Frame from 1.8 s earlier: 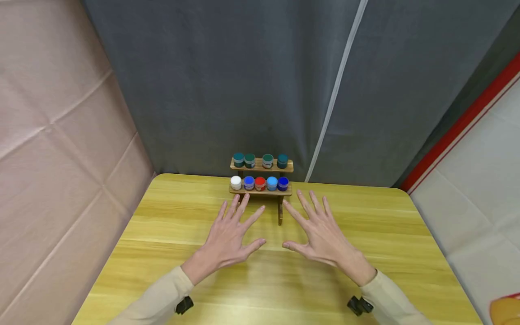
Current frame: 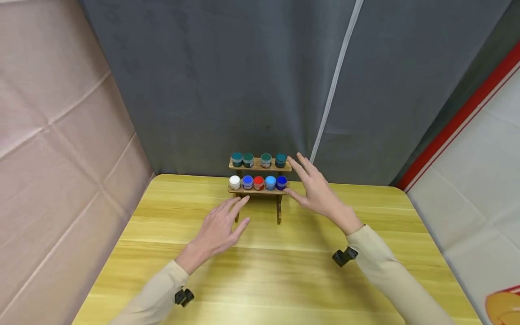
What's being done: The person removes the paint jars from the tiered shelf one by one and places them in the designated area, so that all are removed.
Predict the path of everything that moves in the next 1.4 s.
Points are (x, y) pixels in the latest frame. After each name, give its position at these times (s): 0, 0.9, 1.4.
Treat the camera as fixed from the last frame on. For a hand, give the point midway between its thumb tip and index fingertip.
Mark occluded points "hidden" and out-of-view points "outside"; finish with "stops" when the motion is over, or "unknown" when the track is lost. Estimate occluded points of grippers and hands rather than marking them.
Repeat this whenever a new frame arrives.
left hand: (248, 209) (239, 212) (237, 211)
right hand: (287, 175) (289, 161) (286, 156)

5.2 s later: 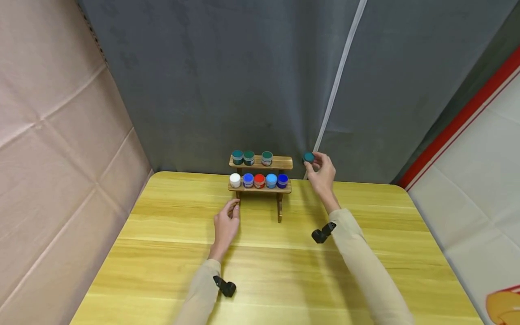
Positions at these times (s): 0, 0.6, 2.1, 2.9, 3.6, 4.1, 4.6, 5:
dark teal paint jar: (309, 159) (310, 167) (302, 189) (302, 192) (300, 193) (300, 193) (300, 193) hidden
right hand: (310, 158) (310, 167) (304, 190) (304, 191) (306, 171) (301, 155) (286, 148) (276, 149)

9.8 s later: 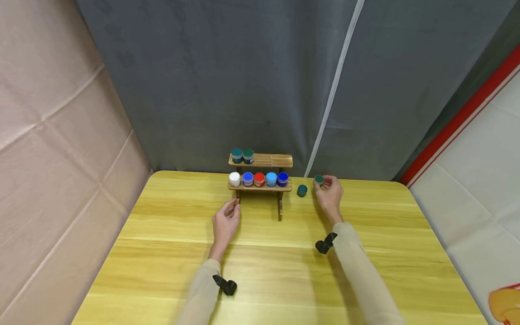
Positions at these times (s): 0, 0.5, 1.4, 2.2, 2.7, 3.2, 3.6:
green-lidded paint jar: (318, 181) (317, 188) (316, 191) hidden hidden (316, 192) (316, 192)
right hand: (320, 180) (320, 187) (319, 187) (312, 169) (298, 160) (284, 154) unknown

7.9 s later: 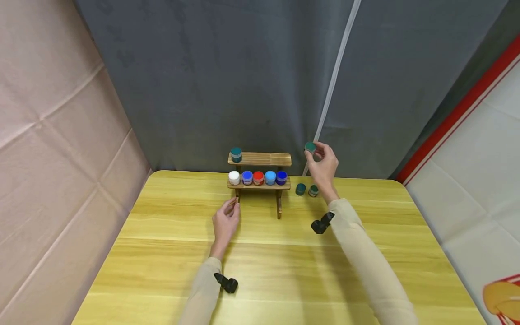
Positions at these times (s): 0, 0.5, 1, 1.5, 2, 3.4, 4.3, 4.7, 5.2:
green-lidded paint jar: (310, 149) (321, 154) (328, 158) (333, 164) (334, 173) (329, 190) (327, 191) stops
right hand: (311, 147) (322, 152) (329, 157) (335, 164) (336, 173) (331, 189) (332, 186) (330, 178) (321, 170)

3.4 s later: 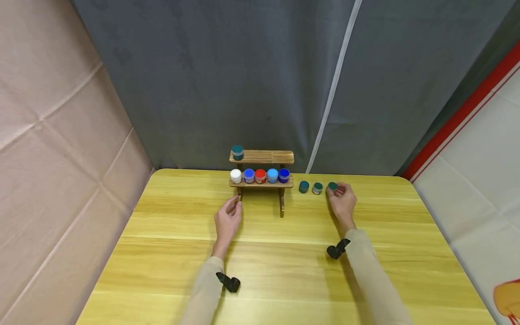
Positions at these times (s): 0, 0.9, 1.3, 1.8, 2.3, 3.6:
right hand: (335, 187) (336, 183) (333, 176) (325, 168) (315, 163) (288, 154)

